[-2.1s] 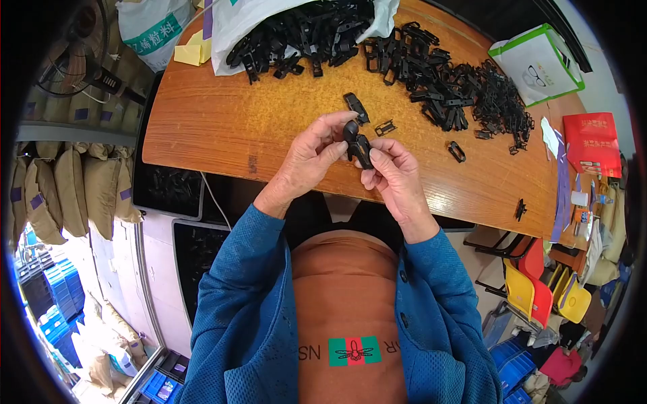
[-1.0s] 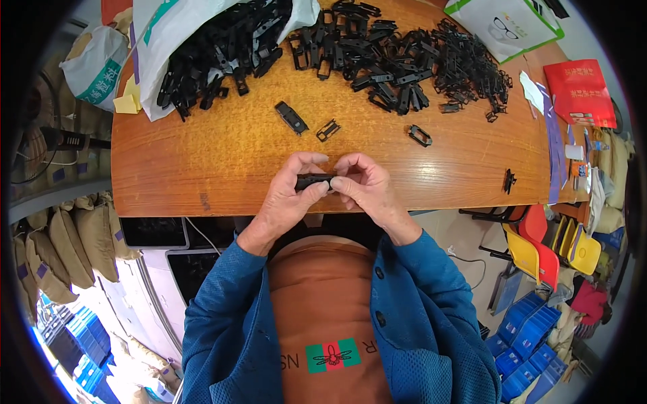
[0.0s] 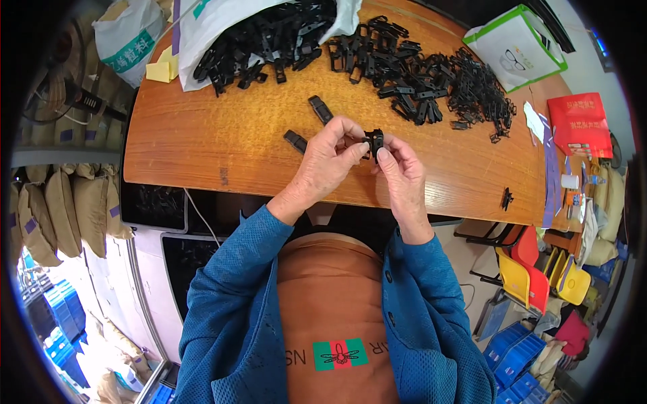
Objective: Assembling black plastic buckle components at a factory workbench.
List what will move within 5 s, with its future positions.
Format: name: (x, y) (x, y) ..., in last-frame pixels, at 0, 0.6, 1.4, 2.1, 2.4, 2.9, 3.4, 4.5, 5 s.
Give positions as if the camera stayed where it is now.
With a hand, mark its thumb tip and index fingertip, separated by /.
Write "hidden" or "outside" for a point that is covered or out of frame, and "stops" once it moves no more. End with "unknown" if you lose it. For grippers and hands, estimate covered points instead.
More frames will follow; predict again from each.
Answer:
black plastic buckle body: (377, 143) (353, 145) (351, 140) (341, 162) (339, 165) (366, 158) (274, 108) stops
black plastic buckle lever: hidden hidden (297, 79) (330, 159) (331, 162) (362, 153) hidden hidden hidden
black plastic buckle body: hidden hidden hidden hidden hidden hidden hidden (352, 97) (363, 118)
small black buckle clip: hidden hidden hidden hidden hidden hidden (456, 132) (362, 122) hidden
left hand: (367, 147)/(361, 138) (359, 157)/(349, 150) (293, 85)/(297, 74) (325, 172)/(333, 151) (347, 172)/(347, 139) (376, 161)/(387, 141) (360, 108)/(358, 100) (347, 111)/(341, 100) (359, 133)/(361, 109)
right hand: (380, 151)/(380, 134) (356, 159)/(361, 144) (358, 142)/(353, 134) (352, 166)/(349, 159) (354, 171)/(350, 162) (384, 161)/(386, 151) (459, 138)/(463, 132) (366, 129)/(367, 128) (366, 131)/(366, 125)

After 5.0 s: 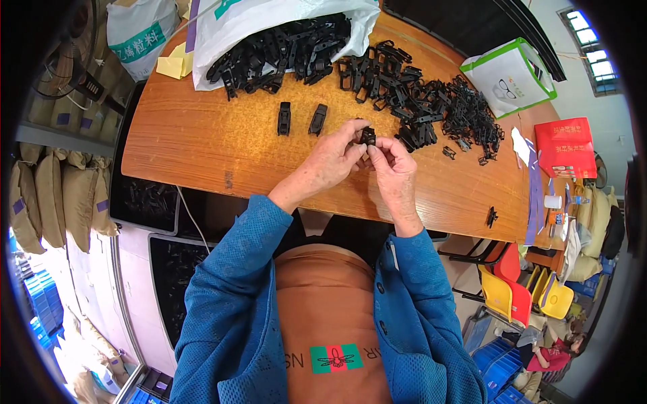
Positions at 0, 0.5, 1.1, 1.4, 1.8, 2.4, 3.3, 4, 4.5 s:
black plastic buckle body: (367, 136) (357, 137) (361, 147) (363, 141) (354, 137) (354, 146) (354, 163) (312, 149) (280, 139)
black plastic buckle lever: hidden hidden (324, 74) (328, 84) (343, 118) (345, 127) (346, 160) hidden hidden
left hand: (362, 150)/(366, 127) (359, 147)/(356, 130) (316, 86)/(310, 81) (316, 92)/(313, 87) (333, 135)/(339, 106) (341, 150)/(345, 115) (358, 174)/(358, 150) (351, 138)/(339, 127) (358, 133)/(355, 118)
right hand: (369, 149)/(369, 143) (364, 153)/(364, 142) (361, 156)/(364, 143) (369, 142)/(363, 136) (365, 136)/(359, 129) (366, 143)/(358, 138) (366, 171)/(364, 161) (423, 168)/(425, 164) (444, 153)/(449, 145)

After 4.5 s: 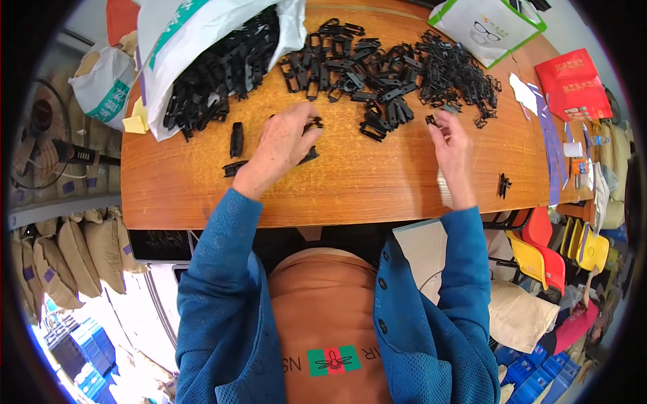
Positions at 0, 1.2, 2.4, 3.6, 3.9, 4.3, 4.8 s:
black plastic buckle body: (237, 139) (237, 139) (237, 139) (237, 139) (237, 139) (251, 127) hidden
black plastic buckle body: (313, 124) (337, 149) (287, 203) (310, 189) hidden hidden hidden
black plastic buckle lever: hidden hidden (278, 196) (305, 189) hidden hidden hidden
left hand: (318, 132)/(311, 117) (280, 128)/(269, 123) (276, 181)/(280, 185) (321, 192)/(318, 168) (259, 162)/(251, 159) (310, 160)/(290, 126) (235, 183)/(224, 178)
right hand: (427, 126)/(430, 115) (345, 156)/(343, 140) (300, 197)/(296, 188) (326, 187)/(328, 180) (334, 168)/(333, 151) (322, 141)/(317, 131) (338, 138)/(331, 134)

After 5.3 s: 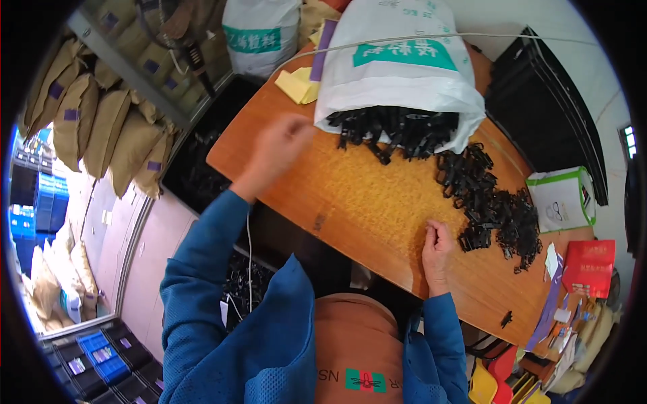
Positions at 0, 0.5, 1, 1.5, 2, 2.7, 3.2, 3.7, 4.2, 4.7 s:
white woven sack with green print: (399, 76) (432, 82) (438, 72) (407, 73) (400, 82) (401, 90) stops
black plastic buckle body: hidden hidden hidden hidden hidden (462, 242) (438, 245) (421, 239) (417, 247) (401, 234)
small black buckle clip: hidden hidden hidden hidden hidden (471, 273) (460, 275) (454, 270) (440, 253) (421, 243)
left hand: (307, 130)/(304, 118) (431, 3)/(440, 17) (454, 6)/outside (376, 97)/(372, 78) (363, 99)/(362, 89) (446, 238)/(456, 232) (433, 239)/(438, 236) (414, 242)/(421, 231) (413, 252)/(413, 242) (405, 245)/(405, 230)
right hand: (432, 229)/(429, 224) (429, 229)/(427, 223) (427, 229)/(425, 223) (432, 235)/(432, 231) (510, 266)/(516, 263) (473, 279)/(474, 272) (468, 281)/(469, 271) (462, 275)/(460, 265) (440, 257)/(441, 252) (415, 242)/(414, 240)

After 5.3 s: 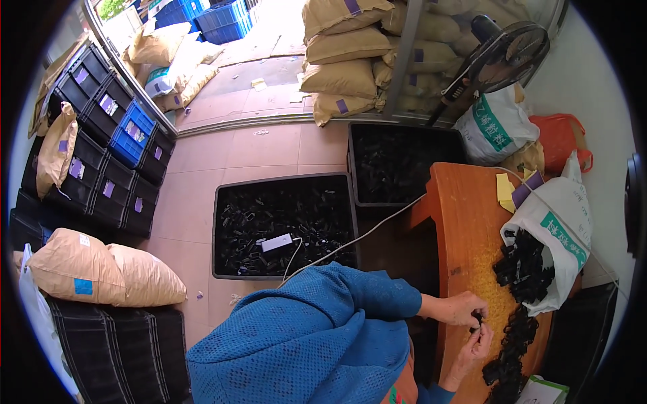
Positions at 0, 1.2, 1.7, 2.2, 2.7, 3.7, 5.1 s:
black plastic buckle body: (477, 318) (448, 344) (457, 331) (456, 330) (453, 334) hidden (483, 342)
black plastic buckle lever: hidden (496, 264) (479, 280) (467, 321) (460, 332) hidden hidden
left hand: (474, 328)/(481, 316) (491, 271)/(500, 258) (484, 271)/(484, 271) (474, 314)/(472, 318) (458, 339)/(463, 335) (494, 355)/(498, 361) (468, 354)/(487, 347)
right hand: (478, 330)/(480, 325) (451, 349)/(457, 342) (462, 336)/(465, 329) (461, 335)/(465, 331) (457, 344)/(460, 340) outside (473, 359)/(479, 355)

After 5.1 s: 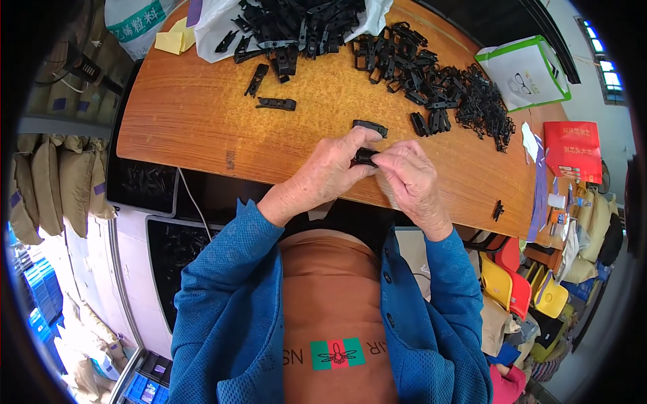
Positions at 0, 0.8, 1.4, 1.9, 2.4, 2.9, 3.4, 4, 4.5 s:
black plastic buckle lever: (276, 103) (293, 109) (327, 148) (341, 163) (369, 162) hidden hidden hidden hidden
black plastic buckle body: (365, 158) (358, 161) (339, 161) (349, 167) (373, 167) (371, 144) (369, 123) stops
black plastic buckle body: (419, 124) (419, 124) (419, 124) (419, 124) (419, 124) (421, 130) (378, 97) (377, 158) (377, 161)
small black buckle clip: hidden hidden hidden hidden hidden (476, 132) (423, 154) (414, 153) hidden
left hand: (372, 167)/(378, 134) (289, 114)/(289, 100) (327, 143)/(337, 133) (354, 172)/(355, 143) (385, 169)/(388, 148) (411, 127)/(415, 122) (377, 111)/(368, 106) (375, 165)/(381, 143) (374, 171)/(379, 149)
right hand: (384, 164)/(380, 158) (361, 168)/(359, 153) (346, 165)/(344, 156) (361, 175)/(357, 161) (394, 167)/(394, 160) (475, 146)/(474, 137) (434, 169)/(428, 158) (414, 163)/(416, 158) (385, 170)/(386, 161)

